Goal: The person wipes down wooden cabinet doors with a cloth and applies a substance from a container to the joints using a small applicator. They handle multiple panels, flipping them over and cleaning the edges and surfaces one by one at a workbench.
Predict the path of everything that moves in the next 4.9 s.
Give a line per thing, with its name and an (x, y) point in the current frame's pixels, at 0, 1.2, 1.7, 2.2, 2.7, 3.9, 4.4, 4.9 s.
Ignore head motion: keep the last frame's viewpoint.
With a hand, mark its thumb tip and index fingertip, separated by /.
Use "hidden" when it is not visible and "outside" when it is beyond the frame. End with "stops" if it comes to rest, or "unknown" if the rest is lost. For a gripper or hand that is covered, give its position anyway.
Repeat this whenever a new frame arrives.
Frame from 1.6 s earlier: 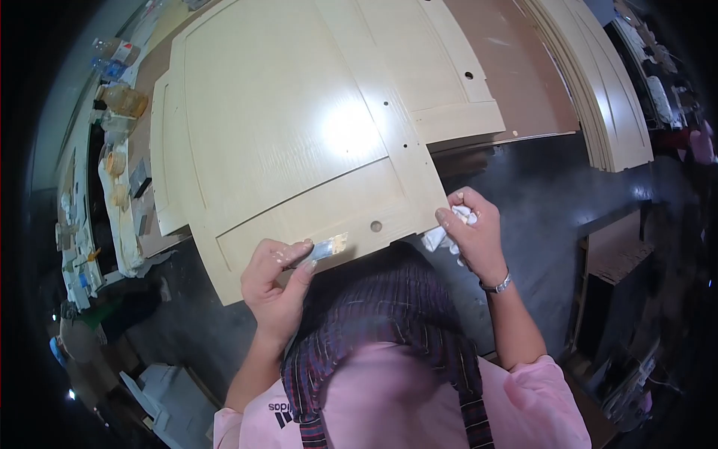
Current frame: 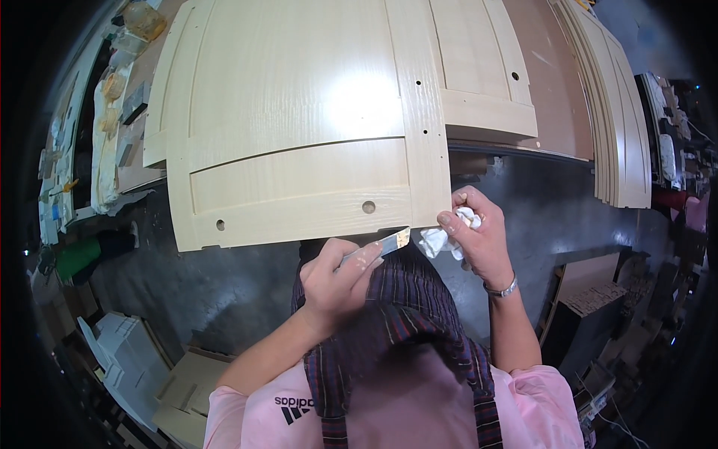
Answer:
large light wooden cabinet door: (305, 90) (285, 74) (282, 78) (283, 76) (236, 80) (234, 77) (240, 75) (241, 66)
white wiping cloth: (449, 233) (458, 235) (465, 236) (465, 237) (286, 210) (268, 227) (269, 226) (270, 218)
small metal applicator blade with putty: (387, 244) (243, 267) (193, 275) (184, 274) (144, 278) (99, 242) (95, 236) (98, 234)
left hand: (373, 257)/(378, 244) (265, 280)/(255, 268) (229, 280)/(215, 267) (227, 275)/(215, 264) (192, 272)/(179, 260) (165, 233)/(157, 219) (164, 227)/(156, 212) (159, 227)/(151, 213)
right hand: (441, 217)/(448, 215) (453, 212)/(462, 214) (459, 207)/(469, 213) (459, 206)/(469, 213) (267, 221)/(251, 207) (262, 231)/(257, 209) (261, 231)/(260, 208) (270, 226)/(254, 201)

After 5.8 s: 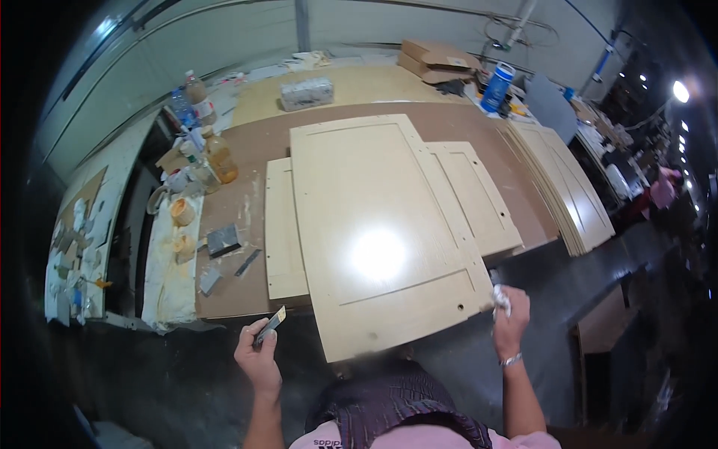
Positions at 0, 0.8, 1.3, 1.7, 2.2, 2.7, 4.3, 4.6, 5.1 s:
large light wooden cabinet door: (376, 219) (363, 213) (362, 210) (382, 216) (390, 222) (446, 248) (378, 247) (376, 262) (376, 256)
white wiping cloth: (500, 300) (423, 334) (304, 280) (390, 292) (378, 316) (442, 322) (296, 360) (328, 300) (314, 314)
small metal applicator blade with putty: (270, 324) (182, 249) stops
left hand: (270, 334)/(267, 322) (186, 253)/(179, 243) (313, 282)/(324, 255) (400, 311)/(413, 296) (364, 309)/(373, 312) (435, 318)/(454, 311) (322, 339)/(319, 347) (332, 287)/(341, 266) (311, 297)/(308, 296)
right hand: (497, 307)/(495, 293) (429, 337)/(429, 319) (345, 332)/(365, 306) (382, 335)/(398, 329) (372, 321)/(387, 316) (384, 339)/(390, 337) (436, 356)/(454, 342) (422, 376)/(442, 360) (415, 358)/(416, 329)

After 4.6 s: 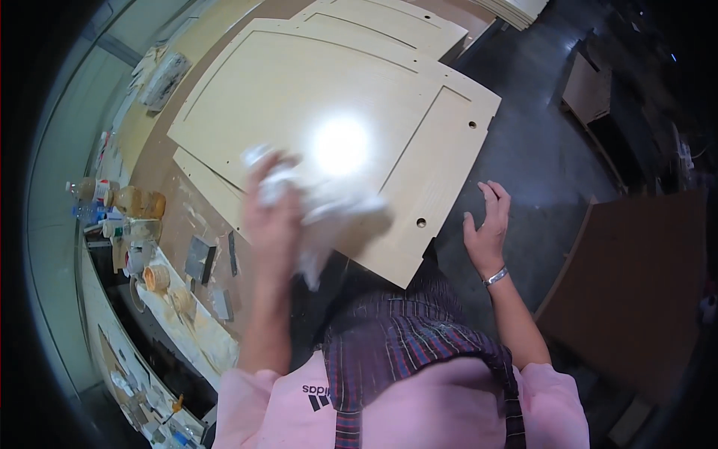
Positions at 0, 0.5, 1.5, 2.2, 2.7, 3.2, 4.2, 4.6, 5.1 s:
large light wooden cabinet door: (325, 132) (321, 127) (316, 121) outside outside (325, 40) (308, 113) (307, 123) (268, 95)
white wiping cloth: (314, 213) (316, 241) (292, 262) (255, 186) (246, 55) (246, 226) (167, 242) (341, 130) (213, 178)
left hand: (305, 197)/(296, 169) (298, 228)/(296, 230) (280, 249)/(287, 257) (219, 132)/(221, 119) (226, 19)/(223, 17) (198, 177)/(201, 185) (84, 281)/(91, 258) (328, 143)/(315, 120) (202, 190)/(202, 171)
right hand: (469, 215)/(476, 183) (448, 201)/(426, 170) (441, 201)/(418, 181) (527, 56)/(518, 44) (549, 1)/outside outside (389, 14)/(396, 10) (389, 15)/(394, 9) (328, 203)/(285, 174)

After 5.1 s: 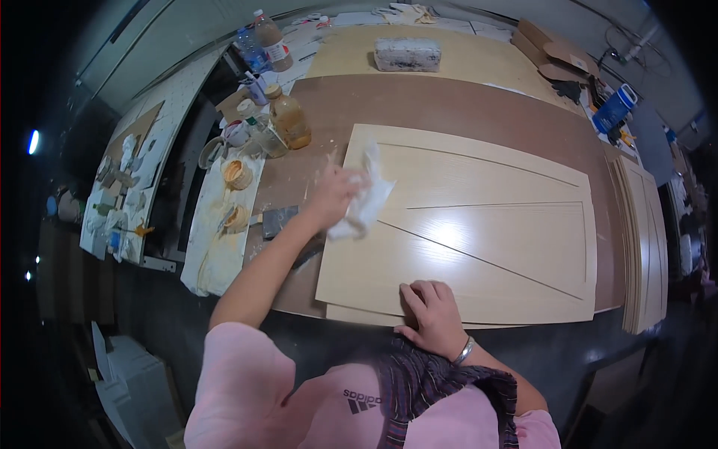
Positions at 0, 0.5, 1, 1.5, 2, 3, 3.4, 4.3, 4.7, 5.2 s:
large light wooden cabinet door: (466, 228) (449, 238) (451, 236) (446, 235) (441, 237) (470, 228) (471, 232) (468, 240) (467, 241) (469, 247)
white wiping cloth: (363, 200) (354, 168) (334, 268) (421, 290) (466, 284) (498, 270) (495, 269) (494, 274) stops
light gray sanding block: (259, 267) (259, 267) (259, 267) (259, 267) (259, 267) (263, 266) (283, 228) (306, 189) (322, 166) (338, 137)
left hand: (347, 195)/(363, 183) (349, 162)/(360, 156) (326, 267)/(339, 259) (375, 284)/(393, 264) (346, 219)/(354, 197) (273, 282)/(264, 259) (292, 233)/(294, 219) (317, 201)/(314, 183) (332, 177)/(327, 163) (345, 145)/(340, 134)
right hand: (404, 328)/(408, 287) (406, 322)/(417, 313) (411, 317)/(419, 309) (409, 313)/(435, 276) (456, 306)/(456, 291) (489, 295)/(490, 282) (487, 296)/(489, 282) (483, 303)/(486, 286) stops

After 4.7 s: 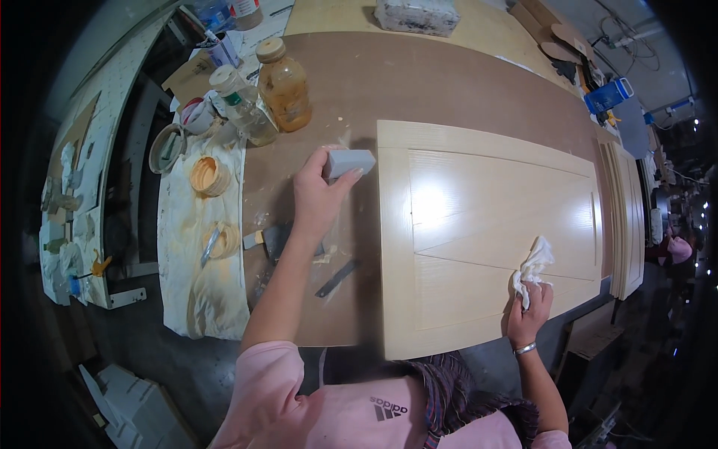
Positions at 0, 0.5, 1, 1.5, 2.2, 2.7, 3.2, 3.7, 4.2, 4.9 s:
large light wooden cabinet door: (494, 230) (498, 236) (491, 237) (491, 234) (489, 237) (496, 226) (500, 235) (496, 245) (500, 249) (499, 241)
light gray sanding block: (350, 163) (366, 119) (356, 161) (363, 97) (367, 213) (369, 317) (365, 376) (403, 343) (364, 366) (357, 370)
left hand: (355, 173)/(347, 154) (367, 127)/(358, 112) (362, 170)/(355, 151) (367, 104)/(360, 95) (367, 228)/(367, 206) (373, 328)/(375, 313) (369, 372)/(368, 360) (392, 344)/(408, 335) (370, 373)/(369, 365) (366, 378)/(360, 370)

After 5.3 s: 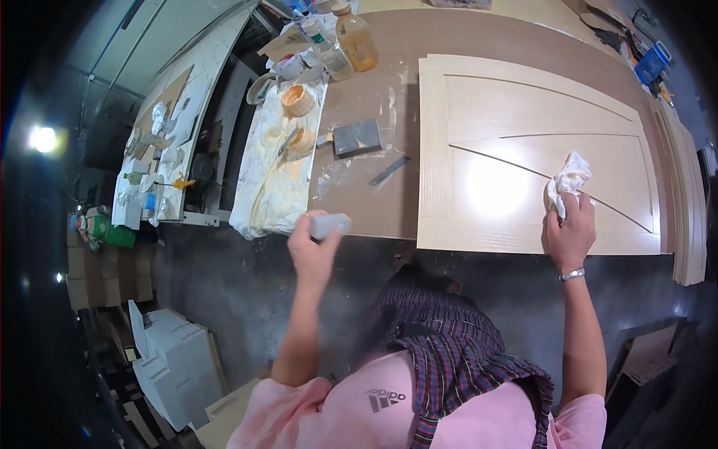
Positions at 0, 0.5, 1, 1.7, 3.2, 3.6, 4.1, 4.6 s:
large light wooden cabinet door: (538, 155) (539, 158) (540, 160) (524, 152) (526, 145) (530, 146) (533, 144) (504, 157)
white wiping cloth: (568, 182) (572, 188) (574, 191) (562, 182) (564, 173) (570, 176) (574, 177) (533, 176)
light gray sanding block: (330, 226) (288, 186) stops
dark gray sanding block: (357, 138) (357, 138) (357, 138) (408, 237) (352, 181) stops
left hand: (337, 229)/(323, 217) (423, 268)/(410, 244) (393, 218)/(390, 199) (431, 263)/(396, 236) (393, 203)/(363, 191) (449, 237)/(432, 224) (417, 241)/(411, 232) (339, 218)/(330, 211)
right hand: (557, 211)/(562, 193) (566, 215)/(569, 201) (567, 216)/(571, 202) (558, 212)/(560, 192) (569, 198)/(567, 178) (575, 199)/(571, 181) (579, 202)/(572, 182) (549, 211)/(535, 193)

